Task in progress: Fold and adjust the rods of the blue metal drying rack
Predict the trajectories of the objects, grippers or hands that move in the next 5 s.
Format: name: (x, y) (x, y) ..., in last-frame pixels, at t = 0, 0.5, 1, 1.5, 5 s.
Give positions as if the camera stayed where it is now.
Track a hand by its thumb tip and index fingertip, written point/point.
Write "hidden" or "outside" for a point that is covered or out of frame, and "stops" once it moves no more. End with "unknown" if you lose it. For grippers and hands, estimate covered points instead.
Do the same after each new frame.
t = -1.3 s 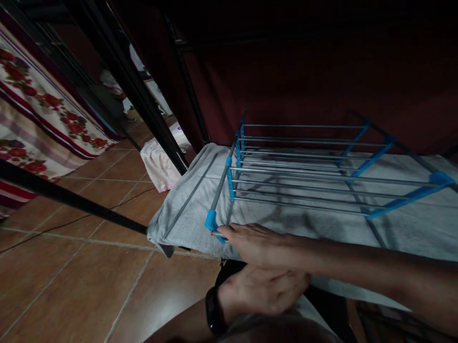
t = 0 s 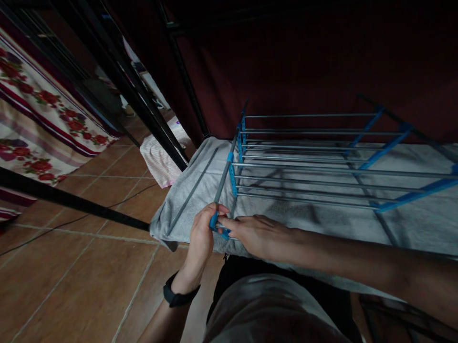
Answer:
blue and gray metal rack: (311, 170) (312, 170) (311, 170) (312, 169) (305, 179)
left hand: (214, 208)/(225, 213) (215, 205)/(226, 213) (214, 207)/(227, 214) (218, 202)/(229, 212) (223, 221)/(226, 216)
right hand: (231, 238)/(220, 232) (231, 239)/(220, 234) (231, 239)/(223, 236) (230, 238)/(227, 235) (311, 240)/(303, 232)

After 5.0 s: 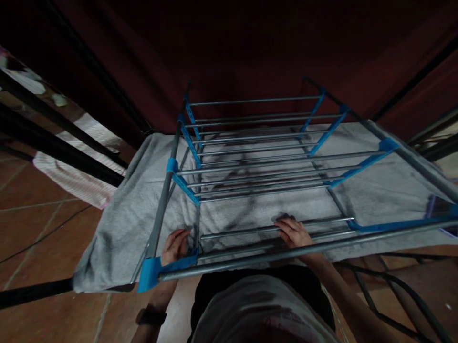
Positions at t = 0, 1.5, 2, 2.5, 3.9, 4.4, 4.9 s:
blue and gray metal rack: (268, 171) (264, 168) (264, 168) (264, 168) (264, 162) stops
thin gray metal rod: (276, 228) hidden hidden (262, 226) hidden hidden hidden

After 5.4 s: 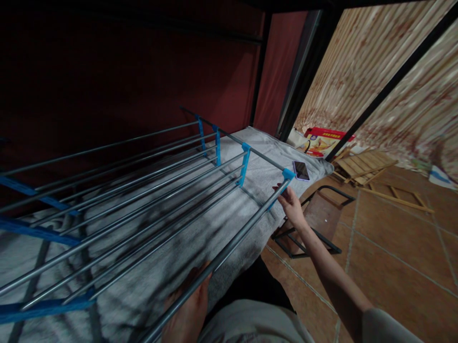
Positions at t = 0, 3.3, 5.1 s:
blue and gray metal rack: (172, 200) (176, 200) (186, 197)
right hand: (276, 197)/(277, 188) outside outside

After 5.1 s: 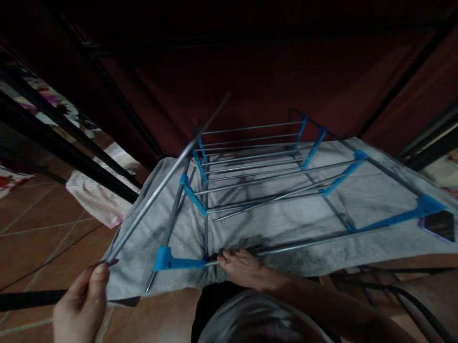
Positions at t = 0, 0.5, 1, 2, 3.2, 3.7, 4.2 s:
long silver metal rod: hidden (165, 213) (165, 218) (166, 232) stops
thin gray metal rod: hidden hidden (287, 248) (286, 246) (276, 246) (276, 247) (272, 240)
right hand: (230, 267)/(220, 261) (232, 267)/(220, 262) (233, 265)/(218, 258) (230, 265)/(216, 257) (222, 265)/(219, 259) (221, 263)/(219, 259) (228, 260)/(218, 253)

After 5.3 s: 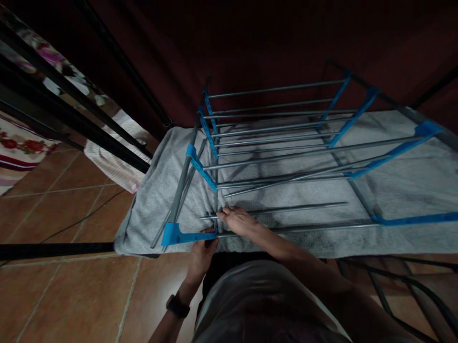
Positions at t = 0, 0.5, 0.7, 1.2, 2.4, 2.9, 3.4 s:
blue and gray metal rack: (286, 157) (283, 157) (283, 157) (283, 157) hidden (281, 164) (281, 166)
left hand: (216, 239)/(215, 234) (201, 232)/(202, 223) (203, 216)/(202, 210) (209, 217)/(207, 217) unknown
right hand: (226, 218)/(220, 219) (246, 220)/(240, 213) (267, 219)/(261, 210) (265, 238)/(258, 232) (254, 175)/(243, 169) (232, 140)/(225, 136) (229, 133)/(224, 133)

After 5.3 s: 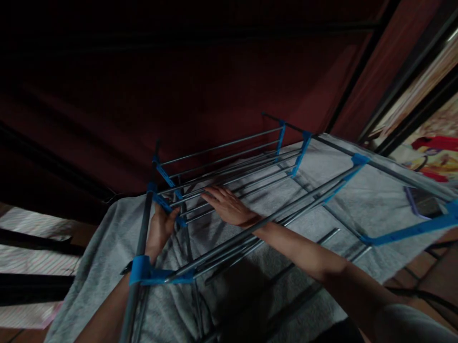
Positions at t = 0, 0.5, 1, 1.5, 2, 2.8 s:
blue and gray metal rack: (258, 219) (253, 210) stops
right hand: (216, 206)/(200, 198) (371, 202)/(345, 199) (318, 138)/(317, 135) (306, 137)/(303, 141) unknown

